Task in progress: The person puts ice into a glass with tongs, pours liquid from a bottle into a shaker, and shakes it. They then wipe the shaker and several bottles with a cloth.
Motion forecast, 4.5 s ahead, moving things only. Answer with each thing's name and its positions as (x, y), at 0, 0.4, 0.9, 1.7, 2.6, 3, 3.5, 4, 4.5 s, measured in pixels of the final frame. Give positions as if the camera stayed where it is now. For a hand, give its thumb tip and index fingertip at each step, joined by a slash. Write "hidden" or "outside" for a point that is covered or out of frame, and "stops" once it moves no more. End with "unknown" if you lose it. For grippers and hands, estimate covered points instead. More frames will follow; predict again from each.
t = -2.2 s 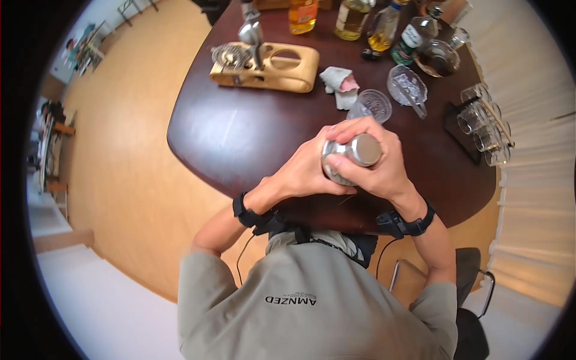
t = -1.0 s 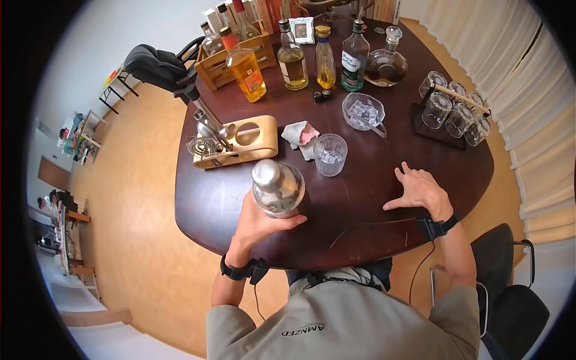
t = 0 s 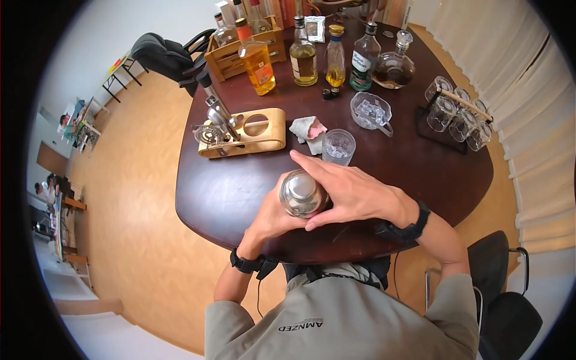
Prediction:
stainless steel cocktail shaker: (302, 193) (303, 193) (303, 193) (307, 193) (313, 191) (304, 194) (281, 190) (282, 187) (263, 170)
grey and pink cloth: (309, 132) (309, 132) (309, 132) (309, 132) (309, 132) (309, 132) (309, 132) (302, 132) (281, 178)
left hand: (316, 222)/(306, 179) (317, 220)/(305, 173) (320, 212)/(306, 177) (326, 224)/(287, 163) (322, 222)/(301, 176) (321, 219)/(289, 167) (299, 213)/(274, 173) (296, 216)/(262, 170) (286, 210)/(267, 169)
right hand: (314, 226)/(296, 152) (305, 227)/(283, 157) (297, 218)/(292, 173) (342, 205)/(346, 163) (355, 204)/(358, 180) (306, 232)/(302, 162) (319, 163)/(320, 131) (303, 147)/(305, 134) (272, 191)/(264, 173)

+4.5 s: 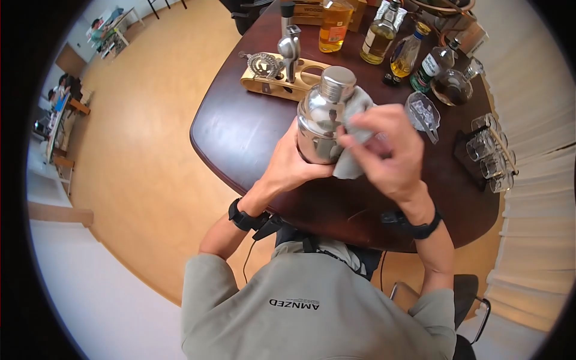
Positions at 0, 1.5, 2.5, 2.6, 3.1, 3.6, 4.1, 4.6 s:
stainless steel cocktail shaker: (324, 119) (361, 126) (353, 121) (359, 125) (353, 132) (340, 124) (351, 131) (349, 134)
grey and pink cloth: (356, 133) (352, 181) (358, 165) (366, 166) (359, 159) (337, 166) (360, 155) (358, 168)
left hand: (334, 168)/(326, 120) (323, 140)/(346, 122) (320, 124)/(352, 115) (328, 137)/(350, 115) (292, 126)/(351, 126) (264, 119)/(341, 118) (304, 121)/(350, 116) (327, 129)/(352, 123)
right hand: (346, 142)/(354, 119) (329, 205)/(317, 200) (352, 191)/(353, 159) (359, 187)/(366, 155) (340, 194)/(341, 153) (330, 194)/(317, 163) (343, 187)/(346, 146) (344, 198)/(346, 157)

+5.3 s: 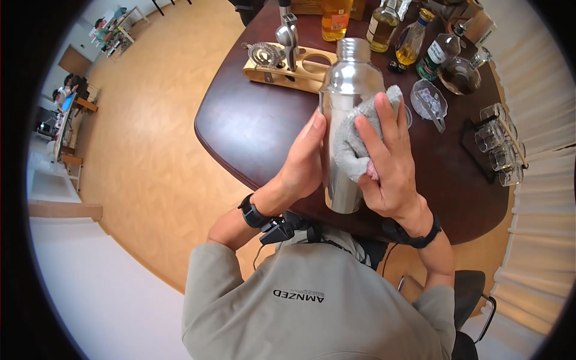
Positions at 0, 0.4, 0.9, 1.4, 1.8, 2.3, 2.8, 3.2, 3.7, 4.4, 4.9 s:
stainless steel cocktail shaker: (349, 115) (350, 116) (357, 123) (379, 168) (379, 161) (382, 144) (372, 126) (359, 144) (347, 143) stops
grey and pink cloth: (363, 137) (343, 162) (403, 152) (387, 106) (394, 109) (408, 98) (423, 114) (379, 110) (358, 111) stops
left hand: (309, 106)/(346, 97) (324, 117)/(344, 94) (340, 137)/(335, 94) (367, 205)/(383, 131) (376, 207)/(377, 130) (382, 197)/(366, 99) (382, 186)/(352, 83) (363, 182)/(350, 119) (353, 177)/(337, 119) stops
right hand: (346, 170)/(352, 118) (343, 183)/(330, 151) (410, 168)/(415, 130) (427, 153)/(387, 89) (405, 144)/(392, 112) (420, 125)/(412, 101) (423, 134)/(404, 91) (350, 146)/(364, 110) (336, 140)/(347, 112) (333, 140)/(346, 108) (332, 145)/(346, 114)

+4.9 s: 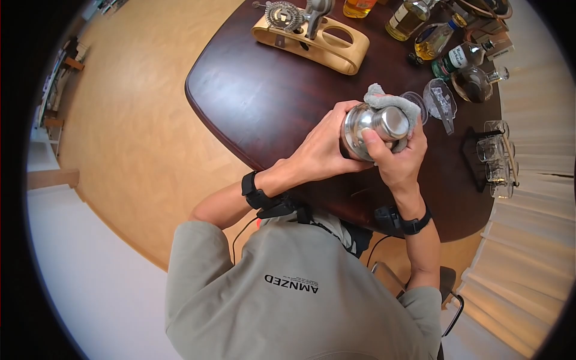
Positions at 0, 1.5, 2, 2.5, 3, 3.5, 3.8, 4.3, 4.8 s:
stainless steel cocktail shaker: (369, 131) (384, 126) (380, 120) (370, 113) (367, 108) (367, 107) (359, 103) (357, 103) (367, 105)
grey and pink cloth: (394, 103) (364, 159) (367, 154) (374, 149) (361, 145) (357, 142) (359, 145) (357, 145) (353, 143)
left hand: (366, 166)/(360, 105) (389, 136)/(390, 96) (389, 131)/(379, 90) (377, 133)/(373, 82) (374, 125)/(374, 78) (383, 109)/(364, 72) (374, 113)/(356, 78) (370, 113)/(341, 86) (373, 117)/(365, 83)
right hand: (361, 132)/(381, 101) (367, 167)/(376, 161) (374, 164)/(379, 161) (378, 159)/(387, 154) (365, 153)/(376, 150) (361, 152)/(372, 146) (360, 152)/(378, 149) (358, 151)/(377, 145) (354, 154)/(370, 150)

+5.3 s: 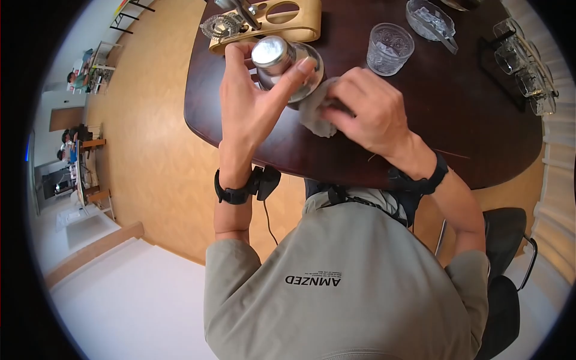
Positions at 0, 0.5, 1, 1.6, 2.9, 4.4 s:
stainless steel cocktail shaker: (288, 70) (285, 75) (285, 69) (290, 73) (286, 1) outside
grey and pink cloth: (318, 111) (325, 109) (328, 104) (349, 115) (368, 132) (434, 150)
left hand: (310, 63)/(269, 45) (302, 65)/(280, 34) (315, 63)/(283, 55) (324, 102)/(264, 24) outside (385, 83)/(354, 23)
right hand: (327, 108)/(333, 96) (324, 100)/(335, 77) (328, 93)/(334, 71) (345, 101)/(351, 88) (374, 118)/(372, 106) (441, 138)/(446, 126)

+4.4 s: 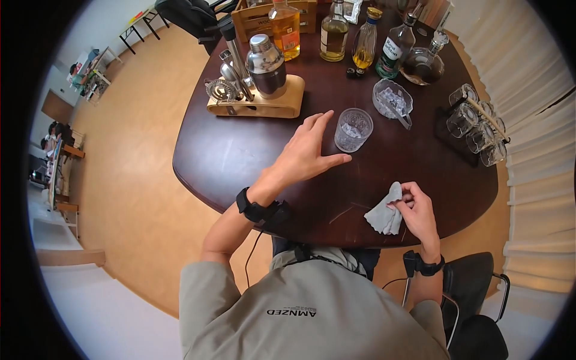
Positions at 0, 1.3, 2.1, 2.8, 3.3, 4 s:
grey and pink cloth: (386, 211) (385, 212) (383, 211) (382, 210) (379, 205) (396, 197)
textured glass tumbler with ice: (353, 130) (350, 135) (347, 139) (344, 143) (349, 137) (358, 131)
left hand: (347, 161)/(329, 111) (352, 155)/(342, 115) (351, 159)/(340, 118) (348, 164)/(336, 123) (353, 159)/(341, 123) (339, 60)/(331, 68)
right hand: (392, 201)/(397, 192) (393, 203)/(398, 193) (390, 202)/(395, 190) (390, 201)/(395, 190) (388, 194)/(393, 184) (411, 190)/(417, 175)

